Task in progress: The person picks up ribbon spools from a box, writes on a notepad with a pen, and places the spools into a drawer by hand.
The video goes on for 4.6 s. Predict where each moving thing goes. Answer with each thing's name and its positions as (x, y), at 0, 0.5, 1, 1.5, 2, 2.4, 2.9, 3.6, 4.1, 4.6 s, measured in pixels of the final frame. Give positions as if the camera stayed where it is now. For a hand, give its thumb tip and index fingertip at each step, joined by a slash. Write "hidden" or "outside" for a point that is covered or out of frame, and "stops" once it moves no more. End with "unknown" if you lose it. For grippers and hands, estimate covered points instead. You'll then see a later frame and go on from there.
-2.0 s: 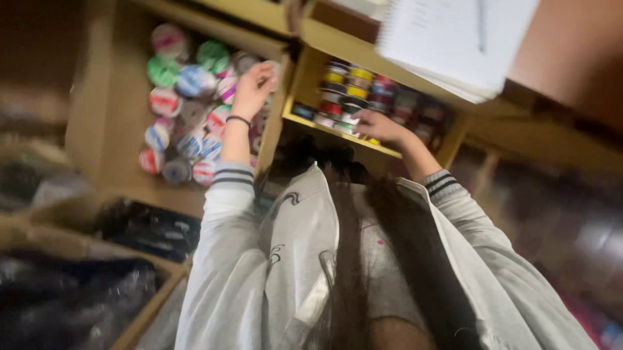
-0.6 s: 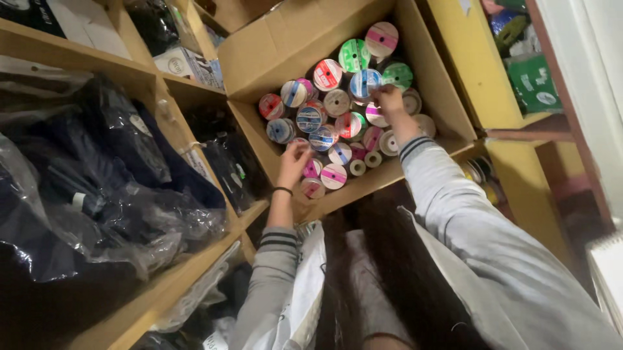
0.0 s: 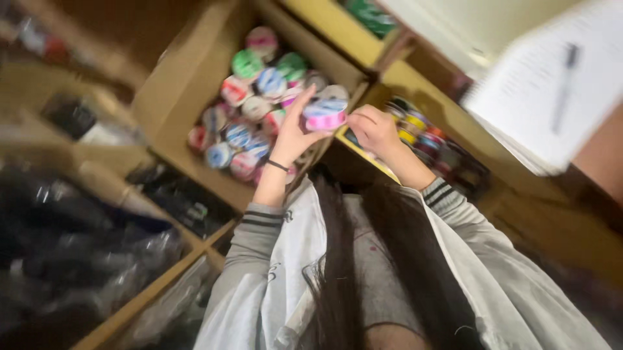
pink ribbon spool with blue label: (325, 114) (500, 139) (540, 107) (543, 115) (543, 115) (543, 115) (543, 115) (543, 115) (526, 115) (490, 134)
pen with black cap: (565, 87) (565, 87) (587, 88) outside outside outside outside outside (600, 83) hidden
left hand: (332, 132)/(317, 94) (469, 143)/(492, 119) (532, 105)/(547, 76) (569, 94)/(556, 82) (580, 80)/(562, 62) (560, 79)/(549, 65) (564, 80)/(554, 66) (594, 80)/(576, 52) (515, 139)/(546, 86) (474, 150)/(509, 108)
right hand: (349, 120)/(346, 121) (521, 165)/(526, 163) (569, 110)/(600, 93) outside outside outside outside outside (581, 94)/(597, 86) (499, 141)/(506, 135)

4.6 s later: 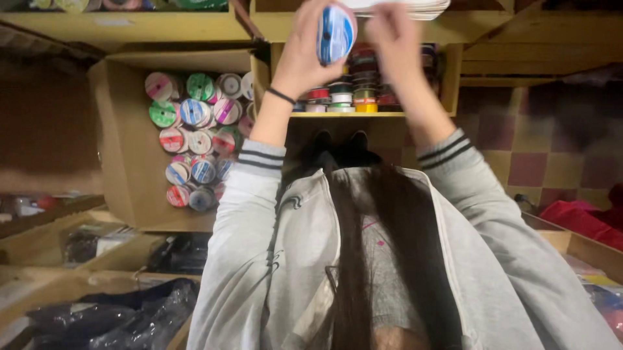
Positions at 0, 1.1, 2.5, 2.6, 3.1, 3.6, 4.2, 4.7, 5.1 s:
pink ribbon spool with blue label: (336, 34) (291, 85) (296, 92) stops
left hand: (343, 56)/outside (252, 114)/(237, 90) (243, 118)/(231, 98) (244, 118)/(231, 99) (243, 123)/(235, 116) (252, 108)/(245, 106) (237, 117)/(216, 105) (238, 114)/(217, 101) (238, 111)/(202, 93)
right hand: (346, 35)/(347, 25) (292, 90)/(290, 81) (300, 84)/(289, 75) (297, 90)/(283, 79) (295, 92)/(287, 82) (309, 86)/(296, 75) (294, 90)/(282, 82) (301, 94)/(290, 86) (313, 91)/(299, 83)

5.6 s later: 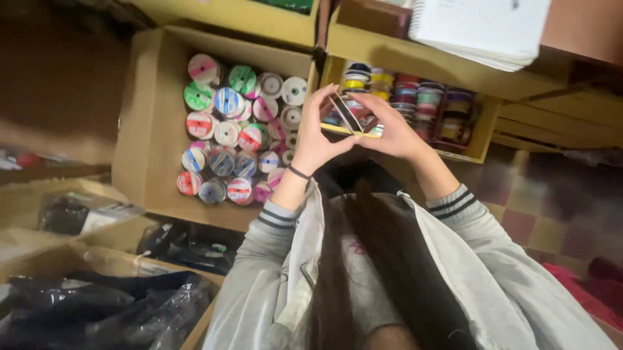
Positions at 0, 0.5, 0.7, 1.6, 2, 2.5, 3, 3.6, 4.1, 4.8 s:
dark ribbon spool with magenta label: (345, 114) (428, 103) (447, 55) (467, 25) (478, 11) (470, 17) (474, 46) (499, 15) outside outside
left hand: (360, 140)/(331, 88) (410, 130)/(412, 68) (423, 88)/(434, 30) (437, 59)/(446, 20) (447, 44)/(452, 18) (436, 54)/(447, 26) (437, 79)/(435, 64) (465, 47)/(463, 34) (482, 15)/(466, 2) (479, 18)/(467, 2)
right hand: (353, 140)/(355, 94) (452, 106)/(461, 81) (519, 40)/(532, 17) outside outside outside outside outside outside outside

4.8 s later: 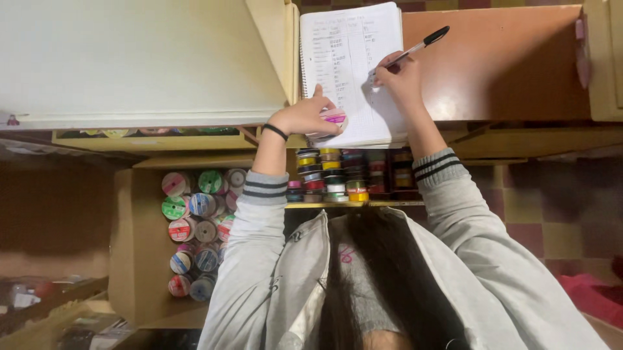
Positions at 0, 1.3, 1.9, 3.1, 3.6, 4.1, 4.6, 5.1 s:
dark ribbon spool with magenta label: (333, 120) (284, 194) (282, 168) hidden hidden (296, 149) stops
left hand: (340, 133)/(337, 115) (298, 205)/(286, 170) (271, 216)/(251, 195) (269, 217)/(257, 197) (268, 215)/(257, 196) stops
right hand: (379, 70)/(378, 70) (305, 192)/(301, 178) (296, 171)/(295, 165) (299, 184)/(295, 177) (303, 176)/(300, 177) (299, 173)/(302, 172) (294, 166)/(298, 160) (298, 181)/(297, 178)

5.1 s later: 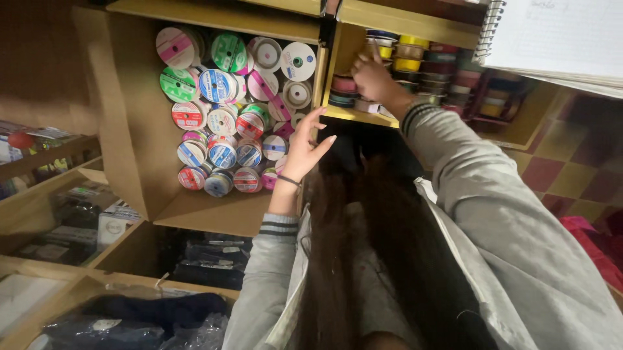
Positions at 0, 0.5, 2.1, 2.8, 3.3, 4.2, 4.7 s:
right hand: (357, 83)/(356, 78) (361, 86)/(353, 79) (353, 293)/(344, 287) (323, 202)/(323, 198) (344, 104)/(341, 102) (242, 113)/(219, 80) (224, 105)/(194, 76)

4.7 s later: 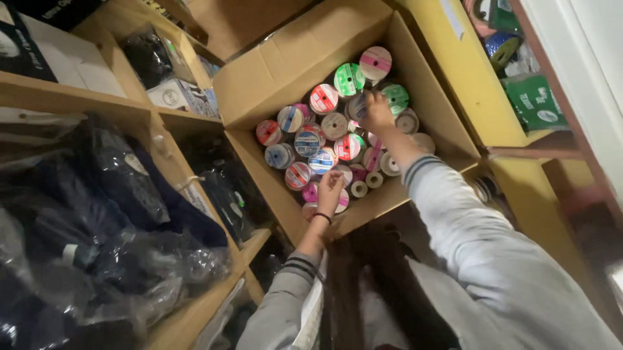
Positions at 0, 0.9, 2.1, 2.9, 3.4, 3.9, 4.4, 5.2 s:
white ribbon spool with blue label: (361, 107) (592, 296) outside outside outside outside (514, 296) (476, 176)
left hand: (343, 175)/(341, 171) (549, 298)/(594, 245) outside outside outside (612, 338)/outside (486, 300)/(524, 261) (418, 226)/(427, 197)
right hand: (358, 122)/(367, 89) (540, 297)/(619, 280) outside outside outside outside outside (465, 185)/(478, 184)

